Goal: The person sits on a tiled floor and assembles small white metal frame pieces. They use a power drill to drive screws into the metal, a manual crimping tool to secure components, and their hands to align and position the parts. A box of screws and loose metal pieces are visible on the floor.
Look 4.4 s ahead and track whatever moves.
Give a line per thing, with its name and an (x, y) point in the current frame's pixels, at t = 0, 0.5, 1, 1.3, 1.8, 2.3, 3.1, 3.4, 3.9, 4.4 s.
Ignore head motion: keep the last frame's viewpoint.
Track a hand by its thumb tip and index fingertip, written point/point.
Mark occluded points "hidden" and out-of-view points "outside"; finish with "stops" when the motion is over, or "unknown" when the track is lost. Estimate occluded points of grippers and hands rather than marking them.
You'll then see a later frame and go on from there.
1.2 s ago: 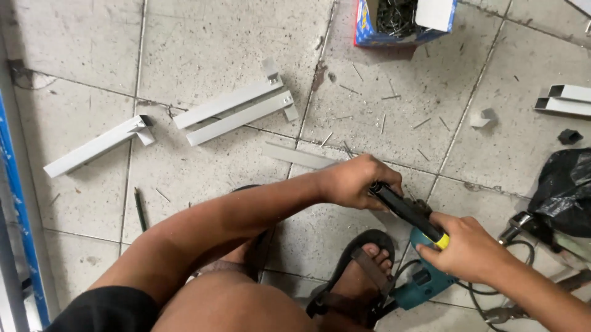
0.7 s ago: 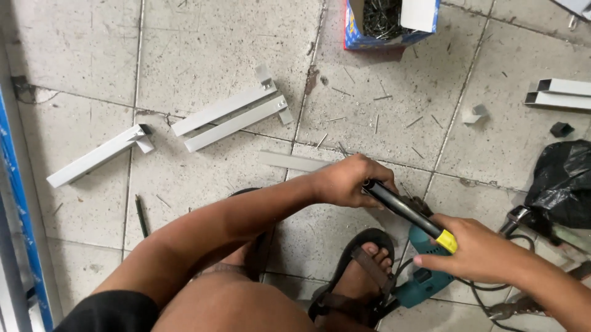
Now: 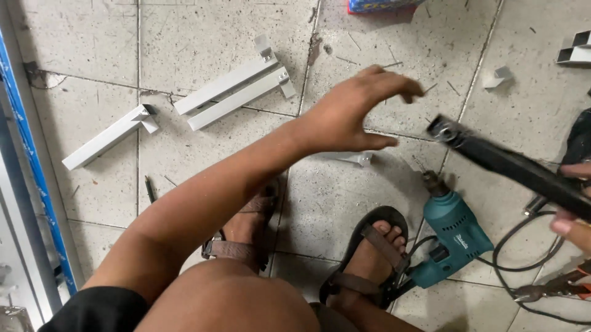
black hand riveter with yellow grips: (513, 166) (487, 132) (491, 123) stops
white square metal tube: (332, 157) (328, 148) (322, 160) (319, 156) (376, 120) (383, 154) (376, 150) (377, 152) (369, 149) (366, 142)
small metal angle bracket: (502, 73) (502, 73) (502, 73) (516, 76) (433, 120) (352, 175) (337, 150) (339, 148) (335, 139) (331, 133)
left hand: (386, 146)/(418, 102) (355, 161)/(366, 145) (347, 170)/(352, 156) (338, 169)/(348, 149) (343, 174)/(351, 178) (341, 187)/(343, 157) (336, 158)/(334, 144) (333, 150)/(330, 148) (329, 145)/(326, 143) (327, 137)/(324, 136)
right hand: (547, 219)/(553, 187) (498, 184)/(510, 181) (544, 123)/(548, 103) (517, 88)/(522, 73) (446, 126)/(450, 117) (364, 177)/(361, 173) (344, 155)/(347, 150) (345, 155)/(345, 148) (341, 149)/(338, 135) (336, 141)/(337, 135)

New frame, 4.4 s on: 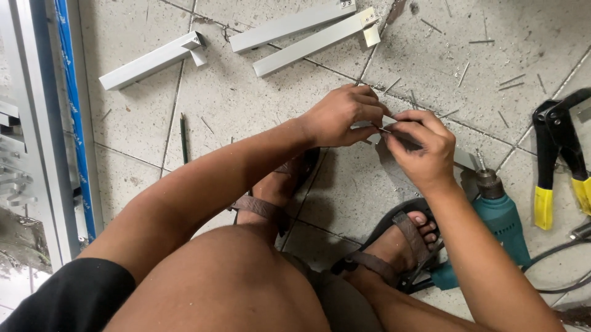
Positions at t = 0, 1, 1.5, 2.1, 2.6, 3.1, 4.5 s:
white square metal tube: (428, 148) (424, 145) (422, 144) (431, 145) (427, 154) (421, 158) (418, 155)
small metal angle bracket: (385, 124) (379, 129) (379, 129) (387, 129) (388, 131) (382, 136) (378, 135)
left hand: (380, 129)/(377, 127) (372, 137)/(378, 119) (375, 136)/(378, 126) (381, 130)/(379, 131) (380, 133)/(377, 131) (373, 136)/(373, 135) (369, 138)/(370, 135)
right hand: (388, 135)/(392, 130) (387, 135)/(390, 133) (387, 134)/(390, 134) (391, 139)/(391, 134) (404, 148)/(405, 133) (395, 152)/(398, 134) (532, 241)/(534, 254)

